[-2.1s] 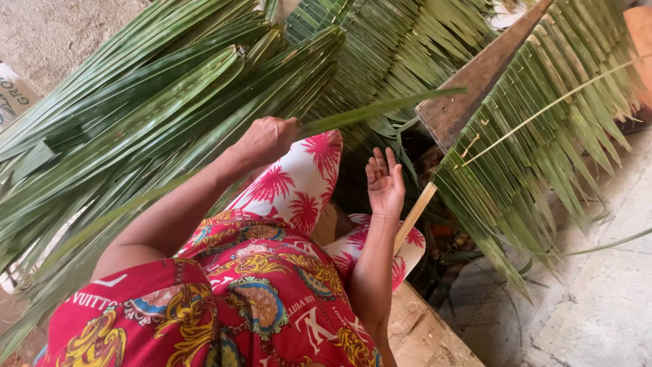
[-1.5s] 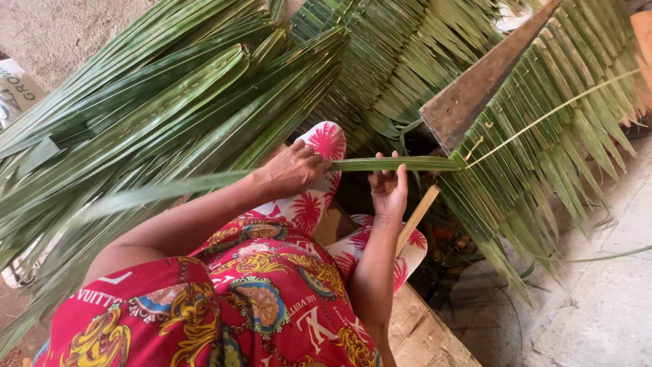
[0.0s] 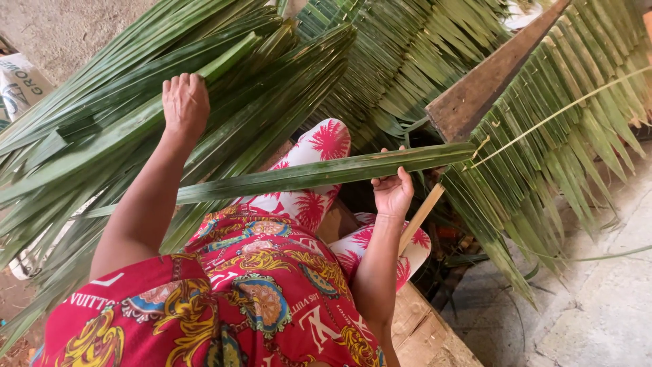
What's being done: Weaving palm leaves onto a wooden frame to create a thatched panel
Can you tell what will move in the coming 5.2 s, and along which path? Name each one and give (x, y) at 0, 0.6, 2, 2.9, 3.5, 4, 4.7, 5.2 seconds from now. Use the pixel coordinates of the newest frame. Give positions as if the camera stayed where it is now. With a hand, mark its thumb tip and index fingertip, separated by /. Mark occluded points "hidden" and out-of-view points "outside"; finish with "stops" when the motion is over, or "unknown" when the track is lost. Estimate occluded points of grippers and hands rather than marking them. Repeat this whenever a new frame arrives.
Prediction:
long green palm leaf: (285, 178) (287, 177) (283, 143) (251, 173) (251, 171) (252, 171) (254, 153) (243, 141)
long dark green palm leaf: (127, 124) (135, 113) (254, 56) (155, 72) hidden hidden hidden hidden
long green palm leaf: hidden hidden hidden hidden hidden (141, 126) (159, 99) (294, 108)
left hand: (203, 84)/(198, 84) (225, 60)/(225, 58) (328, 65)/(327, 64) (217, 31)/(219, 26) (218, 50)/(218, 52) (254, 130)/(235, 114) (218, 46)/(217, 49) (295, 106)/(301, 90)
right hand: (402, 168)/(404, 149) (410, 166)/(403, 147) (398, 163)/(401, 147) (392, 163)/(393, 147) (389, 163)/(389, 146) (388, 163)/(390, 149) (387, 162)/(386, 145) (380, 160)/(385, 142)

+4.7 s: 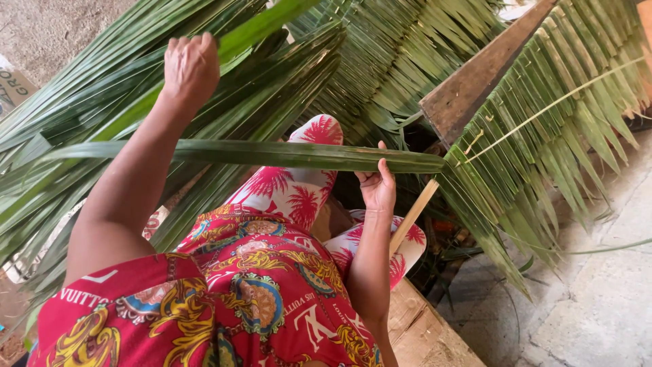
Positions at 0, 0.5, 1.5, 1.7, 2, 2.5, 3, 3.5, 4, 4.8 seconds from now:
long green palm leaf: (250, 153) (238, 141) (251, 161) (248, 164) (246, 163) (254, 169) (254, 171) (259, 170) (225, 117) (275, 100)
long green palm leaf: (153, 99) (288, 107) (236, 147) (260, 135) (264, 127) (255, 148) (251, 148) (251, 148) (227, 97) (283, 86)
left hand: (212, 45)/(211, 49) (289, 105)/(295, 89) (302, 147)/(300, 142) (298, 129)/(296, 125) (301, 119)/(306, 112) (311, 138)/(314, 130) (313, 140)/(315, 134) (313, 139)/(315, 136) (324, 126)/(320, 119) (346, 243)/(337, 235)
right hand: (383, 160)/(381, 143) (375, 158)/(380, 140) (366, 159)/(367, 148) (358, 161)/(364, 146) (355, 159)/(360, 147) (357, 156)/(359, 150) (360, 155)/(358, 152) (364, 153)/(359, 151) (360, 156)/(358, 153) (372, 202)/(392, 184)

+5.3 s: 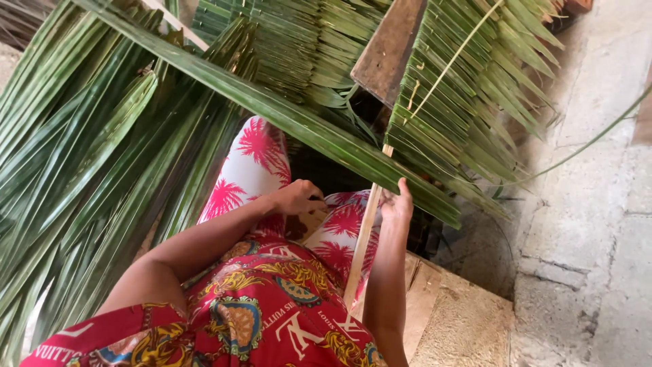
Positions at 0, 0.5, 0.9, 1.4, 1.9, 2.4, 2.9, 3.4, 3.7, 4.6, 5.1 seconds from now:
long green palm leaf: (265, 112) (255, 112) (266, 124) (317, 119) (326, 126) (313, 126) (314, 127) (309, 133) (302, 137) (401, 173) (414, 173)
long green palm leaf: (270, 100) (260, 99) (269, 111) (322, 108) (332, 114) (320, 114) (321, 114) (315, 123) (307, 129) (410, 158) (421, 160)
left hand: (326, 207)/(323, 205) (328, 194)/(328, 196) (329, 197)/(329, 196) (331, 200)/(330, 198) (382, 168)/(386, 163) (383, 154)/(388, 150) (373, 143)/(372, 143) (368, 147)/(366, 149) (387, 155)/(373, 155) (390, 146)/(383, 148) (392, 145)/(383, 142)
right hand: (403, 177)/(395, 181) (405, 162)/(398, 165) (403, 162)/(394, 166) (409, 159)/(404, 166) (408, 158)/(406, 167) (403, 156)/(404, 162) (399, 157)/(401, 162) (399, 156)/(399, 162) (395, 156)/(395, 167) (419, 172)/(398, 188) (456, 167)/(437, 175)

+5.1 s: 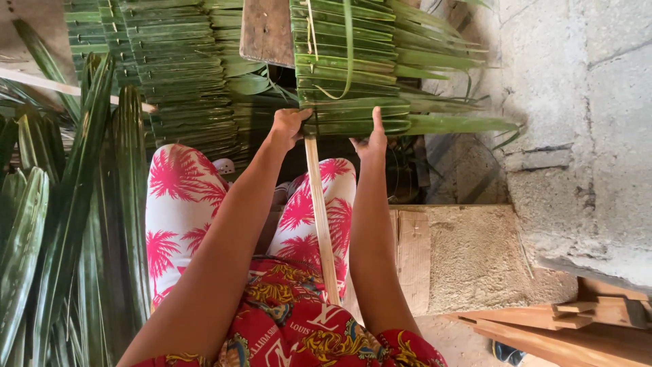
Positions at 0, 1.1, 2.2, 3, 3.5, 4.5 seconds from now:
long green palm leaf: (346, 125) (344, 137) (338, 122) (343, 119) (344, 121) (362, 132)
long green palm leaf: (346, 109) (346, 124) (338, 110) (344, 105) (343, 108) (363, 118)
thin palm stitching strip: (349, 46) (349, 46) (349, 46) (349, 46) (349, 46) (348, 22)
left hand: (312, 108)/(306, 110) (293, 112)/(298, 123) (292, 126)/(314, 143) (295, 100)/(296, 114) (304, 93)/(302, 104) (314, 64)/(310, 63)
right hand: (378, 100)/(370, 116) (371, 127)/(369, 139) (370, 112)/(373, 125) (370, 104)/(371, 116) (366, 102)/(364, 114) (330, 116)/(329, 116)

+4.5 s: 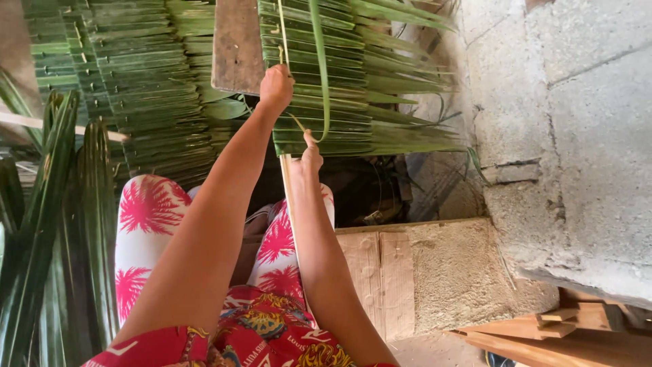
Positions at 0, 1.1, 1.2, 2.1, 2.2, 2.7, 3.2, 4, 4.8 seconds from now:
thin palm stitching strip: (319, 46) (433, 120) (397, 167) (375, 117) (377, 122) (382, 208) (367, 168) (393, 93) (393, 113)
left hand: (290, 81)/(287, 80) (293, 112)/(284, 113) (293, 110)/(284, 112) (294, 112)/(289, 109) (293, 120)/(285, 117) (281, 141)/(283, 142) (261, 139)/(269, 139) (283, 154)/(282, 155) (286, 151)/(291, 150)
right hand: (309, 131)/(308, 131) (306, 123)/(303, 129) (307, 126)/(305, 132) (308, 127)/(308, 143) (310, 126)/(308, 142) (296, 124)/(304, 145) (312, 128)/(310, 138) (302, 124)/(303, 134) (306, 124)/(310, 141)

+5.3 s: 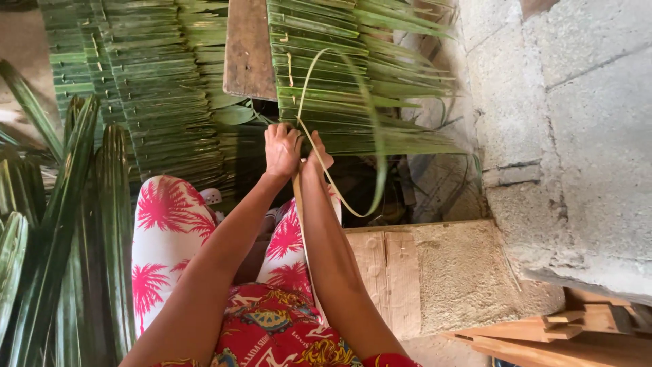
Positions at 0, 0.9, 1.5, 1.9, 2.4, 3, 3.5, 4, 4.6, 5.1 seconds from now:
thin palm stitching strip: (375, 122) (325, 93) (326, 83) (323, 86) (335, 70) (305, 70) (305, 51) (317, 50) (373, 115) (373, 115)
left hand: (306, 135)/(300, 135) (271, 6)/(267, 16) (304, 102)/(301, 100) (298, 112)/(295, 106) (309, 136)/(305, 139) (292, 93)/(322, 71) (317, 151)/(315, 153) (349, 260)/(339, 262) (352, 256)/(350, 235) (258, 206)/(260, 191)
right hand: (316, 130)/(315, 142) (321, 131)/(322, 143) (318, 131)/(319, 139) (317, 128)/(320, 142) (321, 128)/(320, 140) (321, 131)/(318, 138) (309, 149)/(317, 131) (319, 119)/(325, 138) (323, 123)/(325, 136) (321, 121)/(324, 132)

